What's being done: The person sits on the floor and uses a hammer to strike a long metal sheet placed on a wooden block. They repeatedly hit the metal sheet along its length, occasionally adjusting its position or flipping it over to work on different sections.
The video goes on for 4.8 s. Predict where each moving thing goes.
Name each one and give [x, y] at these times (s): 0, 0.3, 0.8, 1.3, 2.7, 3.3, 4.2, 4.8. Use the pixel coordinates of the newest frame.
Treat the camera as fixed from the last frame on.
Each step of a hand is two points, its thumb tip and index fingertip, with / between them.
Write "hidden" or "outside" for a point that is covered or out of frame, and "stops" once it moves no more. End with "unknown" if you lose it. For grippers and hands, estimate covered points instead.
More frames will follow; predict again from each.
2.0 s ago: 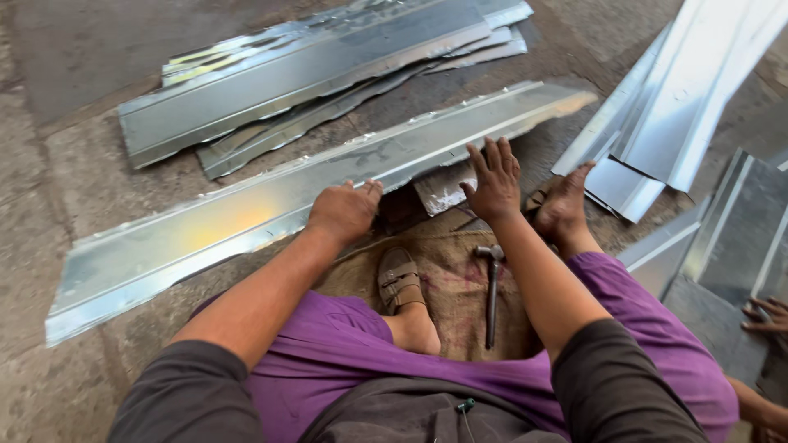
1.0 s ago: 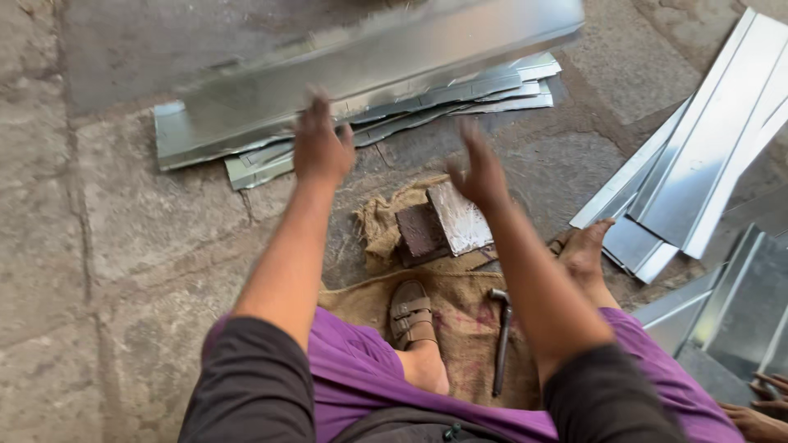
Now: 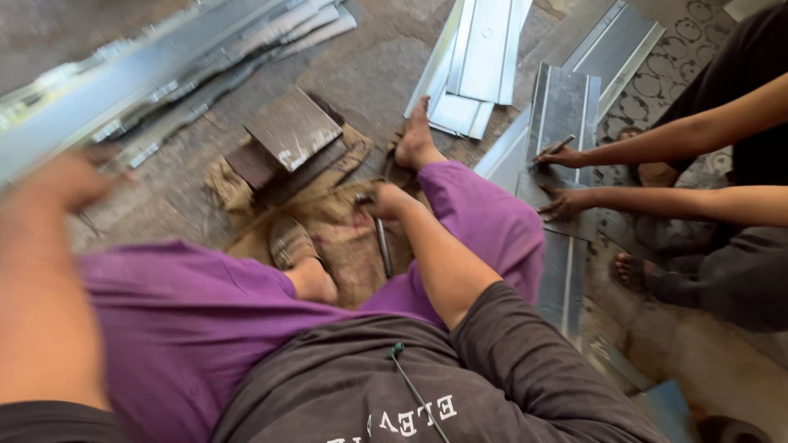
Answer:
long metal sheet with straight edges: [489, 43] [489, 43] [489, 43] [489, 43] [496, 53] outside outside [374, 58]
hammer with dark handle: [380, 236] [380, 236] [380, 236] [380, 236] [380, 236] [380, 236] [380, 236] [399, 229]
left hand: [135, 182]/[116, 150] [132, 82]/[118, 45] [252, 133]/[252, 117] [192, 169]/[191, 163] [176, 213]/[167, 219] [203, 158]/[198, 156] [351, 68]/[349, 71] [293, 172]/[309, 150]
right hand: [360, 210]/[359, 196] [359, 209]/[355, 194] [370, 200]/[370, 187] [473, 112]/[471, 112] [503, 71]/[494, 77] [436, 65]/[433, 64] [353, 138]/[339, 148] [373, 194]/[369, 196]

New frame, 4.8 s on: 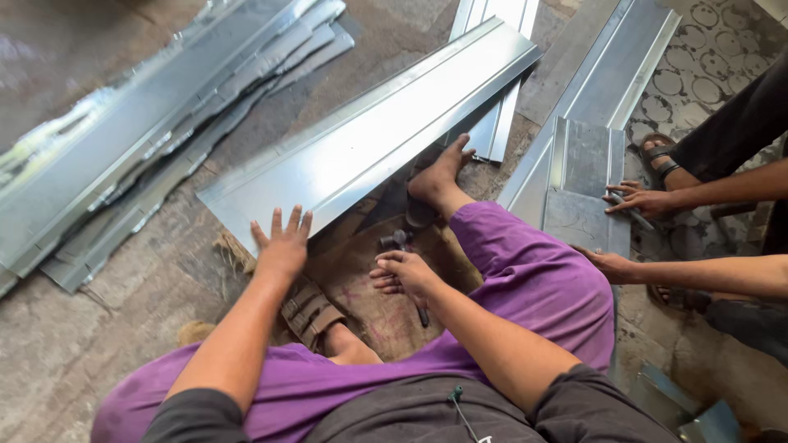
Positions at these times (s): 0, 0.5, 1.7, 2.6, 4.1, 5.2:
long metal sheet with straight edges: [376, 133] [376, 138] [355, 125] [348, 129] [356, 126] [362, 125]
hammer with dark handle: [410, 277] [416, 277] [422, 281] [431, 254] [431, 141] [377, 204]
left hand: [294, 243]/[308, 214] [315, 257]/[306, 221] [247, 224]/[228, 243] [248, 223]/[238, 239] stops
right hand: [383, 262]/[378, 261] [390, 258]/[386, 255] [408, 265]/[412, 261] [407, 249]/[410, 249] [395, 198]/[396, 190] [369, 233]/[371, 226]

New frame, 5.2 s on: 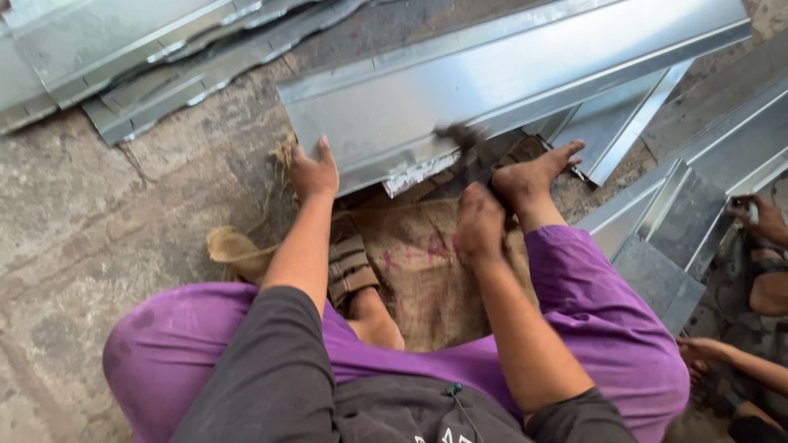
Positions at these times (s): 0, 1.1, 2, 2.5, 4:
long metal sheet with straight edges: [511, 81] [513, 81] [525, 72] [517, 73] [511, 97]
hammer with dark handle: [468, 170] [450, 183] [441, 193] [458, 192] [505, 206]
right hand: [461, 200]/[461, 193] [454, 200]/[453, 209] [439, 207]/[439, 210] [458, 218]/[457, 199] [502, 215]/[505, 225]

